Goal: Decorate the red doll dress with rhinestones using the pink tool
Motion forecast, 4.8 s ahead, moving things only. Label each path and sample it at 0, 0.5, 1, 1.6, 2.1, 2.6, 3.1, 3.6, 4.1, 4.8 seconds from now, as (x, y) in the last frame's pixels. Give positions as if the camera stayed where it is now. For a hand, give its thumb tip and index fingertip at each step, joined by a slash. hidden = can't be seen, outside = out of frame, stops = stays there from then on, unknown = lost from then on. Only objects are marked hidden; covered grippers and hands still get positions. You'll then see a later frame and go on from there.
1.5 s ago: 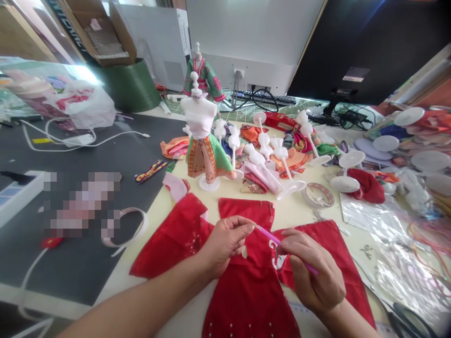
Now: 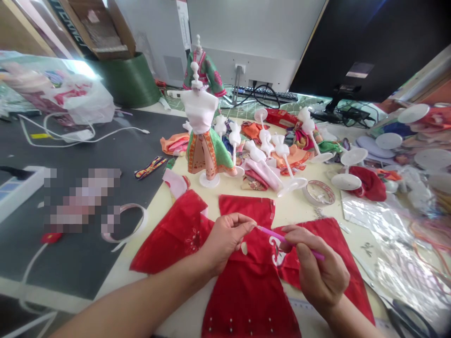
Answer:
pink rhinestone applicator pen: (289, 241) (286, 215) (282, 212) (281, 209) stops
left hand: (259, 222)/(254, 226) (255, 219)/(253, 224) (251, 216)/(250, 220) (253, 202)/(255, 207) (254, 200)/(255, 204) (255, 202)/(256, 205) (256, 201)/(256, 203) (258, 203)/(256, 204) (258, 202)/(256, 204) (257, 204)/(253, 207)
right hand: (298, 246)/(287, 240) (294, 220)/(287, 215) (285, 213)/(280, 209) stops

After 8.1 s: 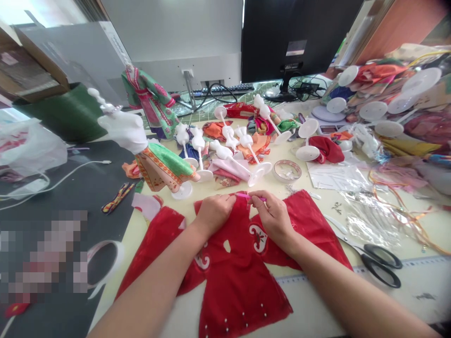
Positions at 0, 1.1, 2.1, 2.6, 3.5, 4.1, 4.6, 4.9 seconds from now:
left hand: (232, 200)/(232, 204) (227, 193)/(229, 192) (228, 193)/(230, 193) (228, 195)/(231, 195) (230, 196)/(235, 197) stops

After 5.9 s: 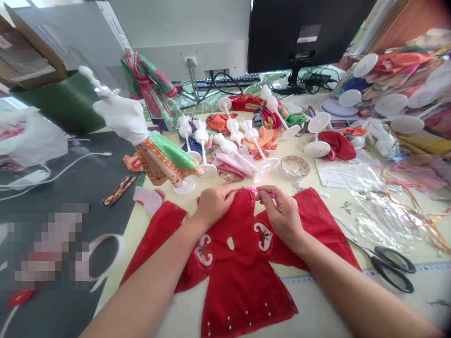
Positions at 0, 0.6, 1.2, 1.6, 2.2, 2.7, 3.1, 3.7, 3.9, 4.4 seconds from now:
pink rhinestone applicator pen: (259, 192) (244, 190) (260, 185) (259, 190) (253, 197) (260, 195) (260, 195) (263, 196) (253, 201) (253, 207)
left hand: (233, 192)/(239, 191) (230, 191)/(234, 192) (231, 187)/(233, 189) (230, 183)/(232, 186) (230, 182)/(230, 187) (232, 183)/(231, 190) (234, 183)/(232, 191) (230, 185)/(230, 191) (231, 190)/(231, 195) (234, 197)/(233, 199)
right hand: (262, 193)/(256, 191) (246, 209)/(235, 200) (260, 202)/(246, 193) (259, 204)/(245, 193) (256, 209)/(243, 199) (268, 200)/(260, 194) (269, 201)/(260, 195) (266, 199)/(260, 196) (257, 205)/(251, 204) (256, 208)/(248, 207)

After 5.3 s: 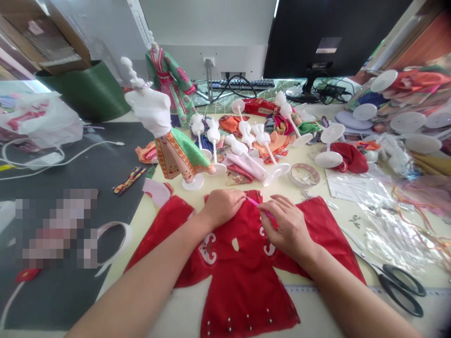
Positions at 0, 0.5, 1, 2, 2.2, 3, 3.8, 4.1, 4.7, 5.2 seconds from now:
pink rhinestone applicator pen: (261, 209) (262, 210) (272, 203) (252, 192) (252, 193) (260, 207) (260, 207) (260, 206) (254, 209) (248, 211)
left hand: (244, 198)/(245, 199) (245, 199)/(244, 202) (244, 197)/(242, 201) (236, 193)/(238, 197) (236, 192)/(239, 195) (239, 185)/(241, 185) (241, 187)/(244, 188) (241, 188)/(244, 189) (231, 187)/(233, 188) (230, 192)/(232, 193)
right hand: (266, 213)/(257, 210) (266, 212)/(257, 210) (272, 206)/(263, 201) (256, 208)/(245, 203) (256, 207)/(246, 202) (262, 213)/(253, 206) (264, 212)/(253, 206) (265, 212)/(254, 206) (259, 215)/(250, 210) (252, 216)/(243, 212)

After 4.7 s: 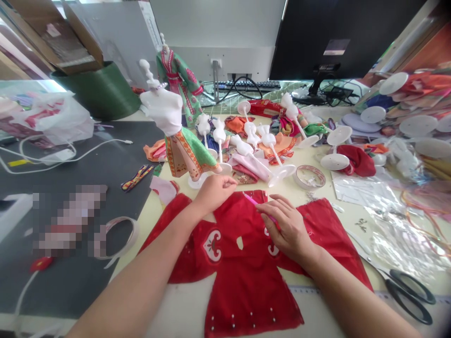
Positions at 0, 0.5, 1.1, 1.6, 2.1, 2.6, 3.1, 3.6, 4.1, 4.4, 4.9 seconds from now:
pink rhinestone applicator pen: (260, 208) (253, 210) (255, 206) (255, 202) (257, 200) (257, 200) (257, 203) (253, 210) (257, 211) (258, 211) (263, 207)
left hand: (237, 186)/(239, 187) (235, 191)/(237, 193) (236, 192)/(237, 194) (237, 191)/(236, 193) (238, 191)/(236, 194) (238, 190)/(235, 194) (241, 192)/(233, 195) (241, 192)/(234, 192) (242, 191)/(234, 193) (240, 194)/(235, 193) (234, 179)/(236, 186)
right hand: (265, 215)/(255, 210) (257, 215)/(248, 211) (257, 210)/(250, 205) (258, 204)/(252, 199) (260, 202)/(255, 198) (259, 202)/(255, 198) (260, 205)/(253, 201) (258, 216)/(249, 211) (263, 216)/(254, 212) (264, 215)/(254, 212) (267, 212)/(259, 208)

